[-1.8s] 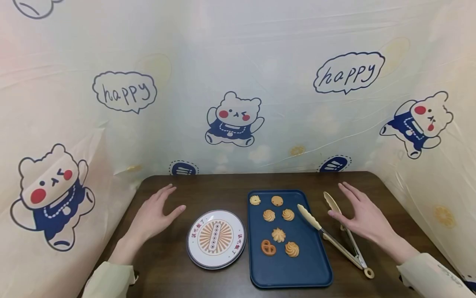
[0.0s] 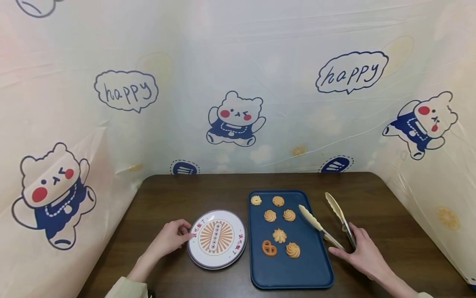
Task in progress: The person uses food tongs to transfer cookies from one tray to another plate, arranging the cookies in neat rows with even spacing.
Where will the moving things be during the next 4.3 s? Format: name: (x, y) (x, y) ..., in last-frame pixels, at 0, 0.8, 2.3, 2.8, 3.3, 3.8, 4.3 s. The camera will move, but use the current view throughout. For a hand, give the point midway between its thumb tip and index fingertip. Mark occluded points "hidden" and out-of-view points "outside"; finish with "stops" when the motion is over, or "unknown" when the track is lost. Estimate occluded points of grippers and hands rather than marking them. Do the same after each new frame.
metal tongs with cream tips: (340, 236) (338, 233) (320, 223) (320, 226) (316, 220) (296, 213) (266, 214)
round swirl cookie: (289, 215) (289, 215) (289, 215) (289, 214) (286, 208) (266, 206) (237, 209)
right hand: (335, 237) (334, 232) (314, 225) (315, 228) (311, 222) (291, 216) (261, 215)

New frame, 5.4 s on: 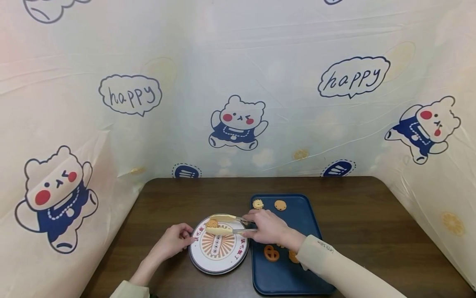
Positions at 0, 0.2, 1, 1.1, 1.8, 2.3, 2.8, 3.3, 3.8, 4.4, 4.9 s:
metal tongs with cream tips: (239, 226) (239, 226) (250, 219) (254, 214) (300, 208) (306, 214) (307, 215) (307, 215) (307, 215) (293, 210) (273, 216)
round golden cookie: (280, 205) (280, 205) (280, 205) (280, 205) (280, 205) (280, 205) (280, 205) (280, 205) (280, 205) (264, 200) (243, 209)
right hand: (235, 227) (235, 228) (245, 220) (251, 216) (295, 207) (303, 214) (303, 216) (304, 217) (304, 216) (288, 211) (269, 218)

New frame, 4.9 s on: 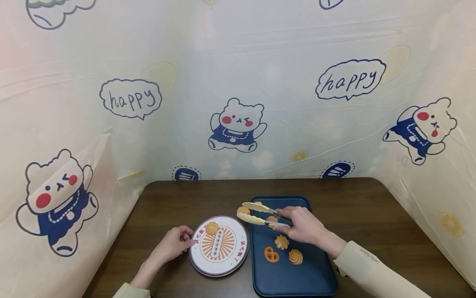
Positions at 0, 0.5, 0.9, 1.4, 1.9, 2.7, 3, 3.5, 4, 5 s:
metal tongs with cream tips: (272, 218) (258, 226) (255, 228) (254, 229) (254, 229) (268, 221) (280, 220) (297, 225) (300, 227) (300, 228)
round golden cookie: (243, 211) (231, 222) (228, 226) stops
right hand: (268, 219) (255, 228) (252, 230) (251, 231) (251, 231) (263, 224) (277, 222) (294, 226) (296, 229) (296, 230)

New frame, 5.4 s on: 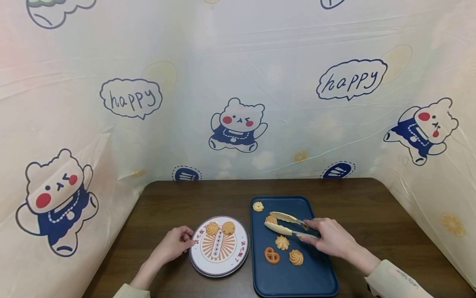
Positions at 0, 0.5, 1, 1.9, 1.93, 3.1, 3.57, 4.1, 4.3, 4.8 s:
metal tongs with cream tips: (300, 228) (287, 224) (267, 226) (235, 241) (235, 241) (231, 244) (231, 242) (246, 224) (256, 215) (276, 208)
round swirl cookie: (271, 220) (259, 216) (237, 220) (207, 241) (207, 241) (203, 244) stops
right hand: (296, 230) (284, 226) (263, 227) (233, 243) (232, 244) (227, 245) (228, 243) (243, 226) (253, 217) (270, 209)

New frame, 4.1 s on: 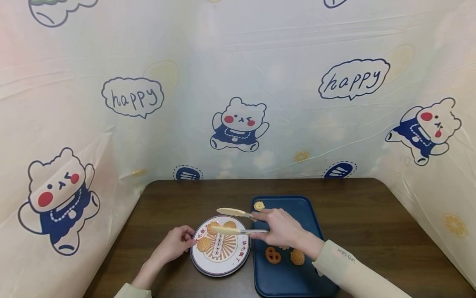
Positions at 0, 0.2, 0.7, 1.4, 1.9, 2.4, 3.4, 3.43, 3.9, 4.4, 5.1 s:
metal tongs with cream tips: (247, 223) (257, 214) (277, 208) (286, 212) (286, 212) (286, 213) (282, 212) (281, 212) (268, 222) (256, 234) (251, 243)
pale yellow flower cookie: (259, 206) (259, 206) (259, 206) (259, 206) (259, 206) (258, 206) (253, 206) (252, 206) (238, 217) (227, 233) (221, 243)
right hand: (244, 225) (254, 217) (272, 209) (281, 213) (281, 214) (281, 215) (277, 214) (276, 215) (265, 224) (254, 237) (247, 245)

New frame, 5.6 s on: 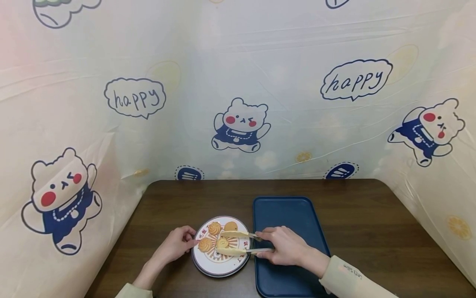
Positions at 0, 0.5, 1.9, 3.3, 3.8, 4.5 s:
metal tongs with cream tips: (252, 243) (253, 240) (303, 235) (335, 265) (335, 264) (327, 254)
large swirl cookie: (299, 259) (299, 259) (299, 259) (299, 259) (298, 257) (290, 247)
right hand: (249, 246) (251, 243) (299, 237) (333, 267) (333, 266) (324, 258)

